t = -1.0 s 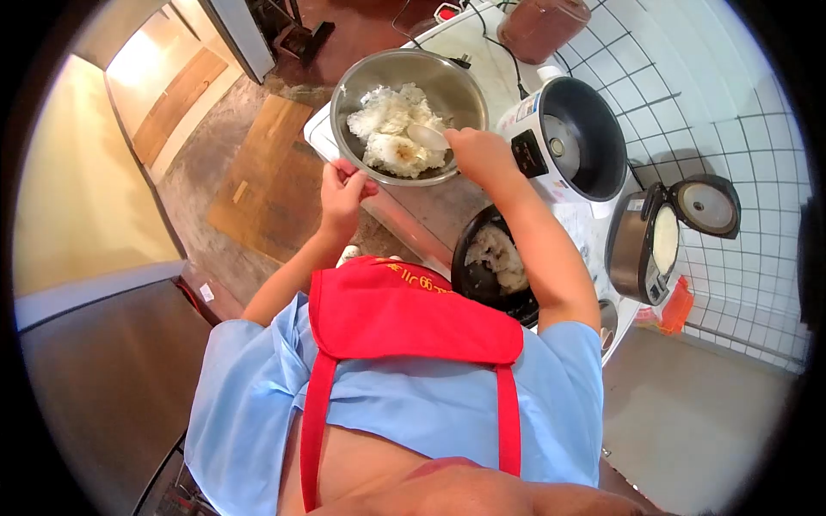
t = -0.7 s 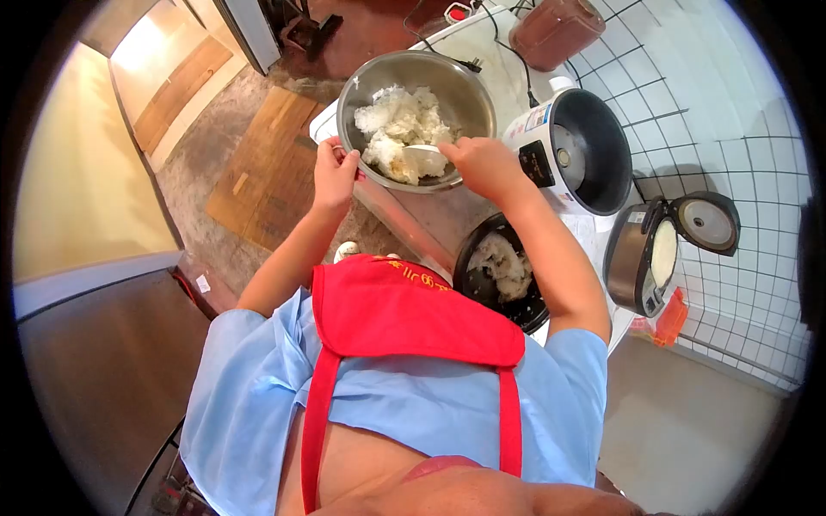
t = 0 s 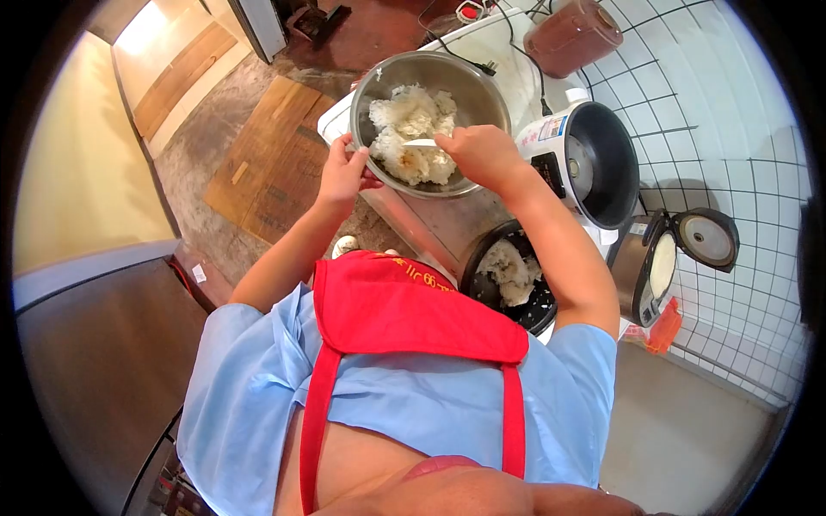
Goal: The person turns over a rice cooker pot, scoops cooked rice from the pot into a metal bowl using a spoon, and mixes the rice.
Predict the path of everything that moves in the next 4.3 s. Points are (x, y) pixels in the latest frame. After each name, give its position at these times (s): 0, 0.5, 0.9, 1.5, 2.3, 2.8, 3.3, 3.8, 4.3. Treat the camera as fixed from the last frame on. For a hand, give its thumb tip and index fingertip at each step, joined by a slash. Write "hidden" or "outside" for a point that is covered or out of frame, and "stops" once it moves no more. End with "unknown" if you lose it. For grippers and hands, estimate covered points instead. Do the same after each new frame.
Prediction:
white plastic rice spoon: (423, 143) (421, 156) (422, 160) (425, 165) (556, 233) (554, 296) (602, 383) (604, 388) (604, 359)
black rice cooker inner pot: (508, 275) (508, 275) (508, 275) (508, 275) (508, 275) (513, 277) (555, 318) (651, 168) (601, 167)
left hand: (368, 154)/(360, 138) (376, 160)/(363, 135) (376, 161)/(367, 133) (376, 160)/(366, 134) (382, 188)/(379, 176) (495, 279)/(489, 266) (532, 310)/(541, 300) (627, 159)/(624, 158) (601, 133)/(582, 110)
right hand: (460, 149)/(456, 148) (459, 159)/(451, 159) (447, 159)/(438, 158) (443, 173)/(435, 171) (564, 259)/(554, 247) (558, 322)/(565, 309) (589, 401)/(601, 396) (587, 407)/(594, 400) (592, 378)/(599, 369)

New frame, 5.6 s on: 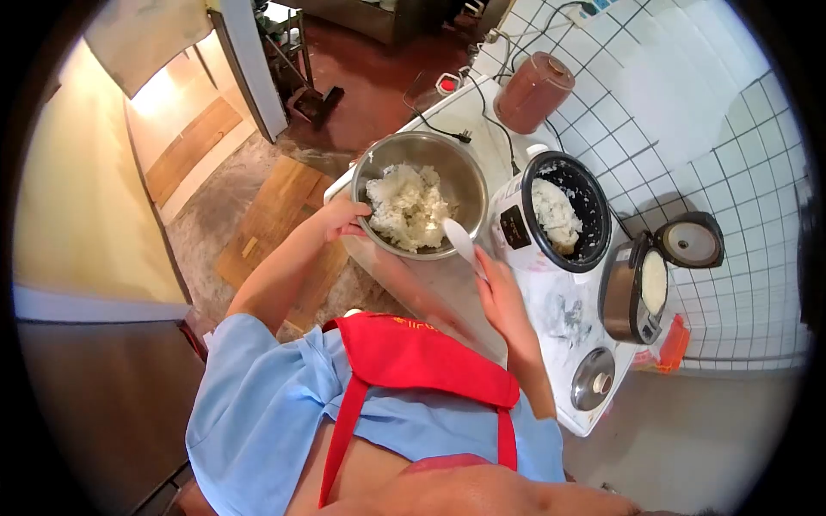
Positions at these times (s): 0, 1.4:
metal bowl of rice: (419, 195) (504, 333)
white plastic rice spoon: (461, 241) (517, 340)
left hand: (371, 209)/(374, 195) (455, 334)/(461, 328)
right hand: (481, 279)/(479, 249) (523, 371)/(531, 355)

